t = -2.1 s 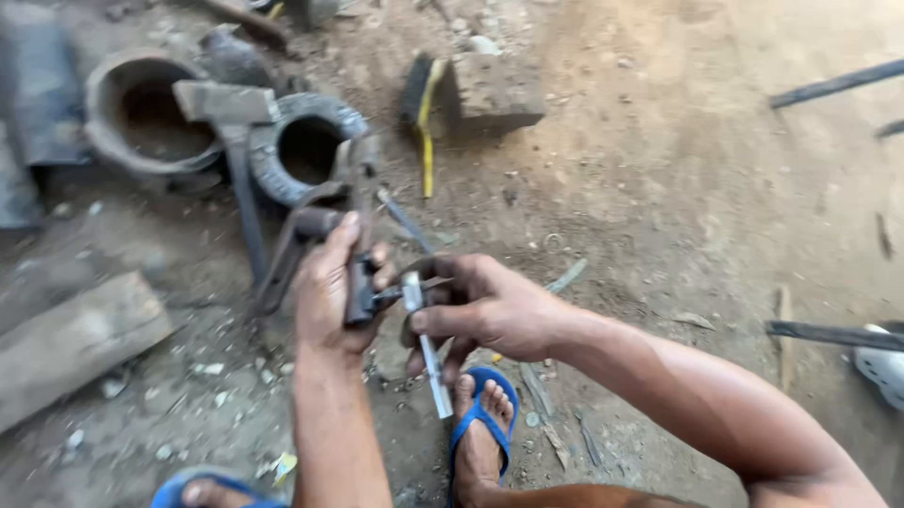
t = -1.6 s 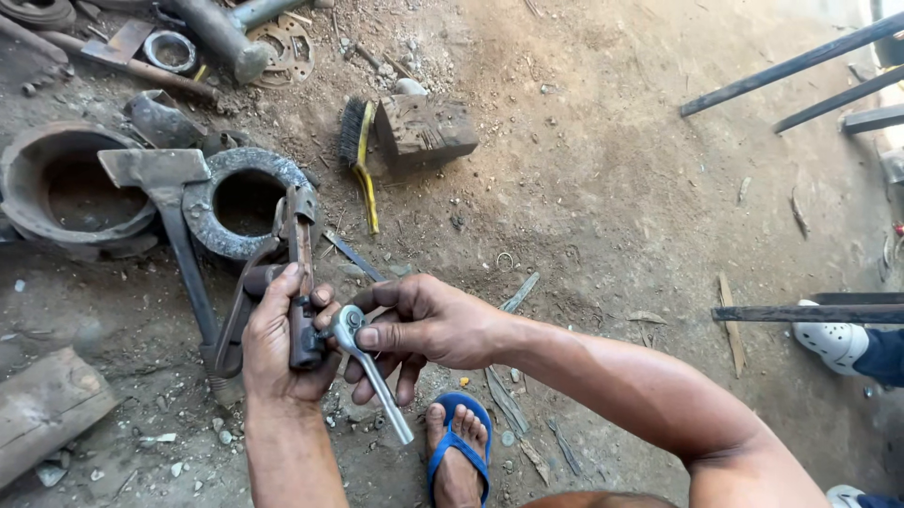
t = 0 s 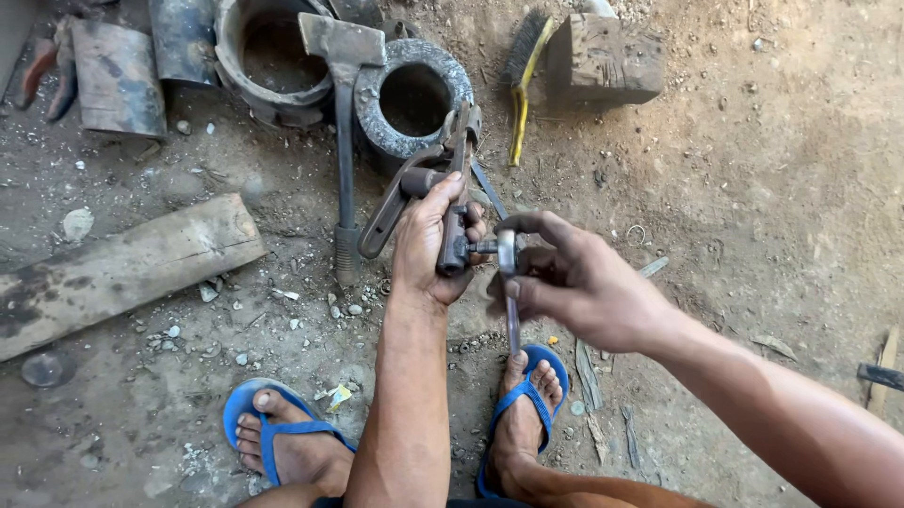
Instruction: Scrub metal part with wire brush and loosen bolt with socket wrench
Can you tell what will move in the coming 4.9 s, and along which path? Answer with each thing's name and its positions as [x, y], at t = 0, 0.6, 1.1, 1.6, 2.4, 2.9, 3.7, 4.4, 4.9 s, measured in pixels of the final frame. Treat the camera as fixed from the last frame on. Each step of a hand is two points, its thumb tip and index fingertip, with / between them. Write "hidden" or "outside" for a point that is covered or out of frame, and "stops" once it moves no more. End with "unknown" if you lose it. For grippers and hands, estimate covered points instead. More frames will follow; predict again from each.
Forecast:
rusty metal electrode holder clamp: [456, 186] [459, 181] [458, 182] [449, 178] [452, 165] [454, 159] [450, 159] [440, 159] [434, 166]
chrome ratchet socket wrench: [510, 294] [513, 295] [508, 261] [531, 255] [512, 293] [514, 314] [512, 310] [509, 291] [497, 298]
left hand: [464, 173]/[462, 192] [473, 176]/[461, 198] [469, 177]/[455, 198] [466, 178]/[456, 199] [437, 157]/[465, 192] [439, 163]/[470, 201] [429, 167]/[453, 182] [419, 162]/[442, 179] [411, 163]/[445, 184]
right hand: [502, 292]/[494, 230] [508, 297]/[502, 233] [512, 260]/[492, 235] [529, 253]/[515, 209] [509, 293]/[499, 250] [501, 290]/[493, 272] [494, 279]/[495, 260] [499, 295]/[501, 241] [516, 271]/[488, 255]

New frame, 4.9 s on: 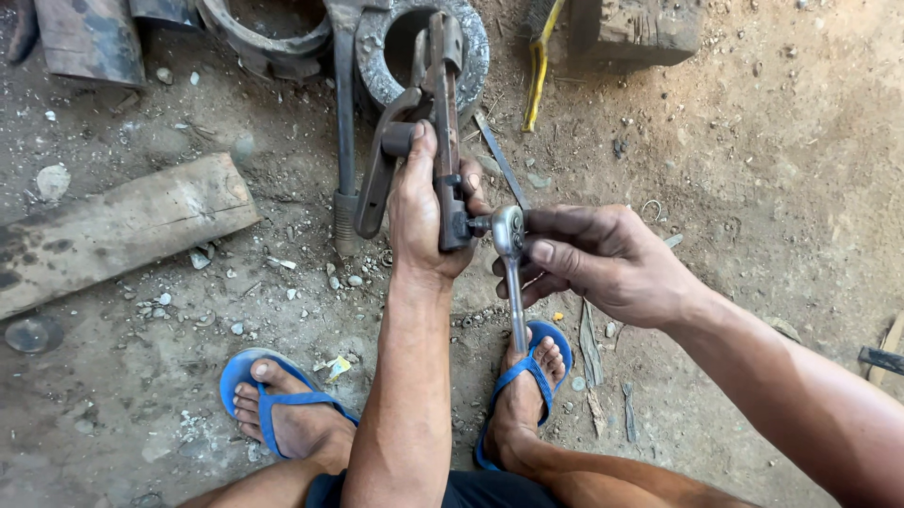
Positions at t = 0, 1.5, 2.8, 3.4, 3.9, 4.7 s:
rusty metal electrode holder clamp: [446, 130] [450, 125] [462, 132] [462, 127] [463, 129] [352, 176]
chrome ratchet socket wrench: [513, 279] [526, 283] [526, 286] [516, 273] [530, 280] [529, 267]
left hand: [421, 126]/[457, 151] [428, 122]/[457, 143] [443, 121]/[467, 141] [447, 123]/[469, 148] [448, 123]/[469, 152] [290, 146]/[339, 143]
right hand: [535, 252]/[504, 233] [509, 239]/[501, 234] [500, 276]/[504, 223] [504, 275]/[508, 221] [510, 252]/[500, 225] [519, 270]/[503, 242]

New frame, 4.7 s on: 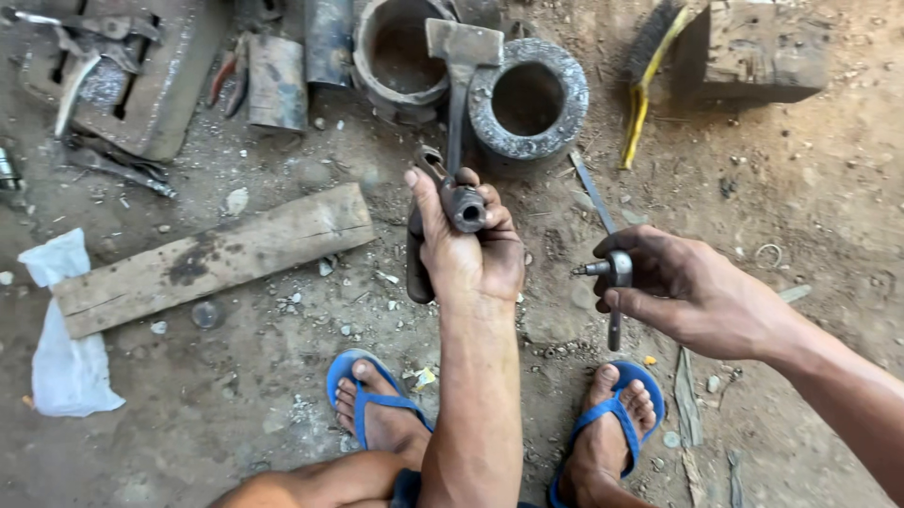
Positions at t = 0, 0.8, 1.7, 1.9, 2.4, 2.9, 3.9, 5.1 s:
rusty metal electrode holder clamp: [458, 202] [399, 229] [400, 213] [411, 207] [413, 189] [422, 216] [440, 169] [468, 176]
chrome ratchet socket wrench: [617, 294] [587, 311] [716, 119] [762, 105] [772, 81] [772, 81] [772, 81] hidden
flat metal file: [596, 200] [596, 200] [596, 200] [596, 200] [596, 200] [617, 220] [602, 265] [615, 261]
left hand: [411, 175]/[449, 174] [385, 203]/[404, 214] [383, 216]/[407, 199] [404, 210]/[424, 192] [393, 202]/[437, 183] [386, 198]/[429, 201] [418, 180]/[476, 191] [470, 179]/[499, 196]
right hand: [607, 297]/[593, 269] [577, 320]/[563, 291] [722, 93]/[737, 83] [786, 63]/[784, 67] [617, 219]/[636, 230] [599, 217]/[611, 213] [568, 296]/[567, 271] [562, 283]/[551, 262]

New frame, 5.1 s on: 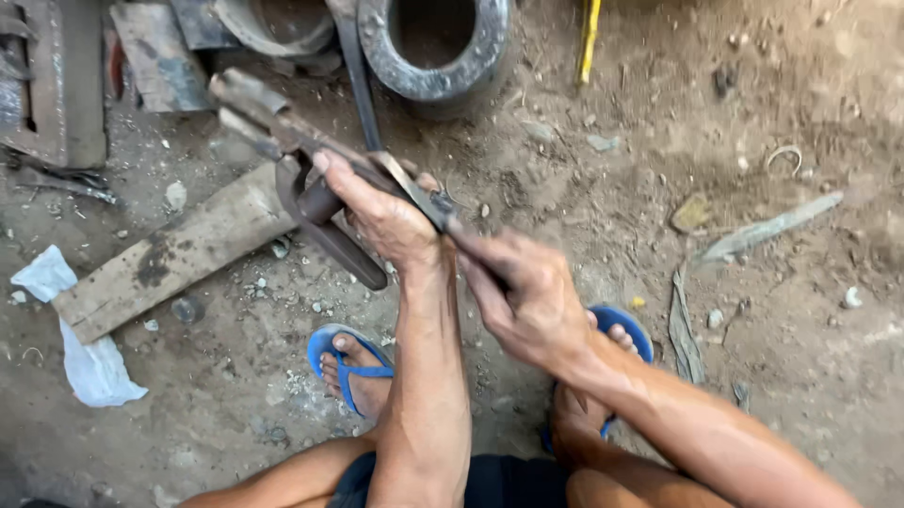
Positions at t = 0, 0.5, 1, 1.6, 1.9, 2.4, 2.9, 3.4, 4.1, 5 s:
rusty metal electrode holder clamp: [332, 152] [337, 135] [345, 141] [318, 158] [316, 141] [303, 136] [348, 118] [364, 124] [344, 109] [358, 90]
flat metal file: [473, 251] [472, 246] [483, 252] [478, 260] [510, 226] [475, 276] [479, 256] [502, 248] [490, 228] [480, 223]
left hand: [327, 159]/[387, 164] [332, 135]/[400, 154] [339, 135]/[407, 159] [315, 153]/[376, 165] [316, 147]/[392, 164] [300, 142]/[376, 152] [322, 132]/[408, 146] [327, 131]/[398, 140] [321, 115]/[406, 128] [345, 98]/[426, 121]
right hand: [469, 260]/[451, 238] [472, 255]/[452, 230] [468, 248]/[452, 226] [469, 269]/[453, 251] [498, 227]/[480, 196] [469, 283]/[450, 260] [469, 263]/[454, 233] [488, 247]/[474, 210] [509, 261]/[480, 212] [501, 262]/[469, 214]

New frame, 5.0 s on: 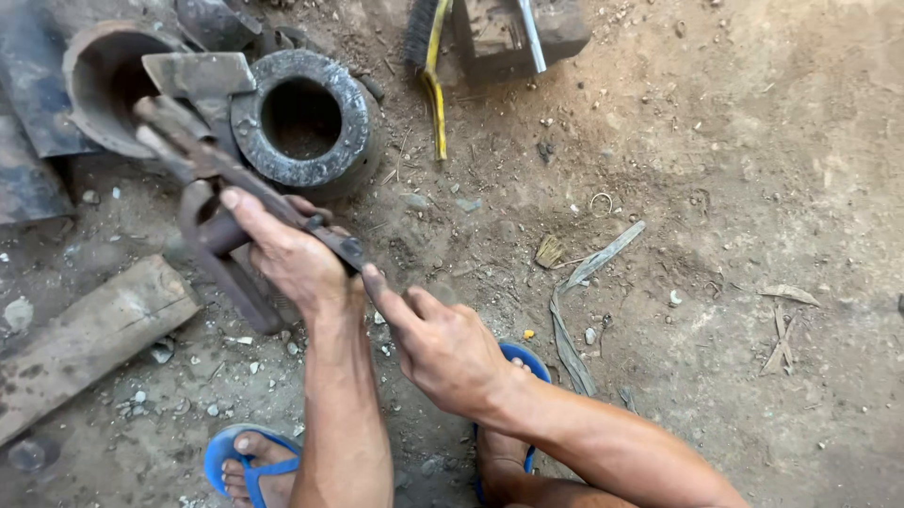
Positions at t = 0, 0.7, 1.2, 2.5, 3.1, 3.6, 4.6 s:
rusty metal electrode holder clamp: [247, 183] [230, 174] [232, 165] [381, 79] [509, 216] [529, 221] [456, 231]
flat metal file: [376, 286] [392, 297] [387, 283] [475, 347] [576, 504] [515, 454] [517, 405]
left hand: [235, 192]/[315, 204] [222, 184]/[306, 195] [223, 175]/[305, 187] [363, 75]/[430, 133] [508, 217]/[523, 261] [492, 213]/[549, 276] [493, 227]/[534, 286]
right hand: [399, 319]/[364, 280] [422, 329]/[381, 287] [422, 319]/[382, 283] [475, 372]/[458, 331] outside/[582, 471] [499, 454]/[517, 394] [514, 388]/[523, 355]

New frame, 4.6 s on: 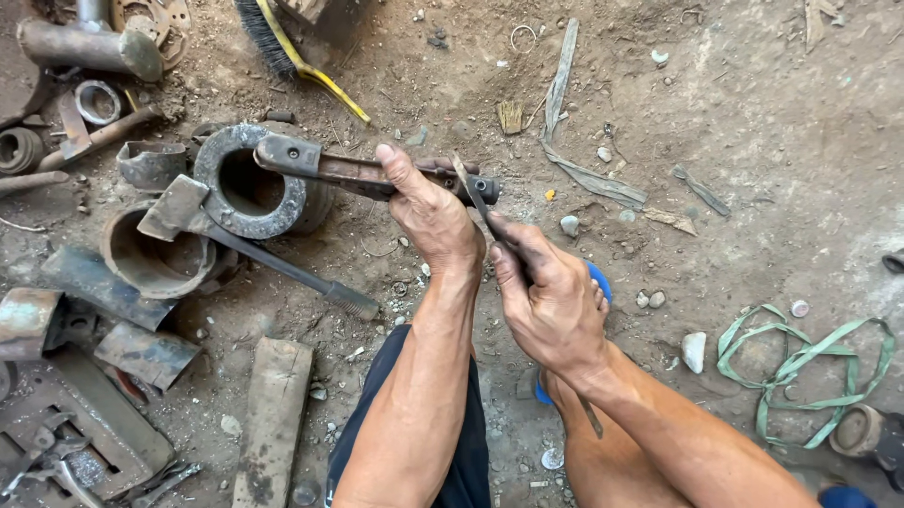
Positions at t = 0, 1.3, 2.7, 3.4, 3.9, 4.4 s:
rusty metal electrode holder clamp: [367, 172] [362, 197] [348, 206] [349, 190] [459, 244] [481, 217]
flat metal file: [511, 257] [507, 255] [491, 250] [495, 198] [551, 146] [521, 212]
left hand: [386, 147]/[466, 160] [400, 154]/[440, 162] [382, 160]/[419, 170] [346, 174]/[422, 131] [484, 239]/[466, 246] [477, 216]/[492, 205]
right hand: [500, 247]/[488, 218] [506, 238]/[497, 201] [485, 244]/[474, 210] [435, 211]/[426, 178] [516, 144]/[488, 124] [519, 218]/[514, 195]

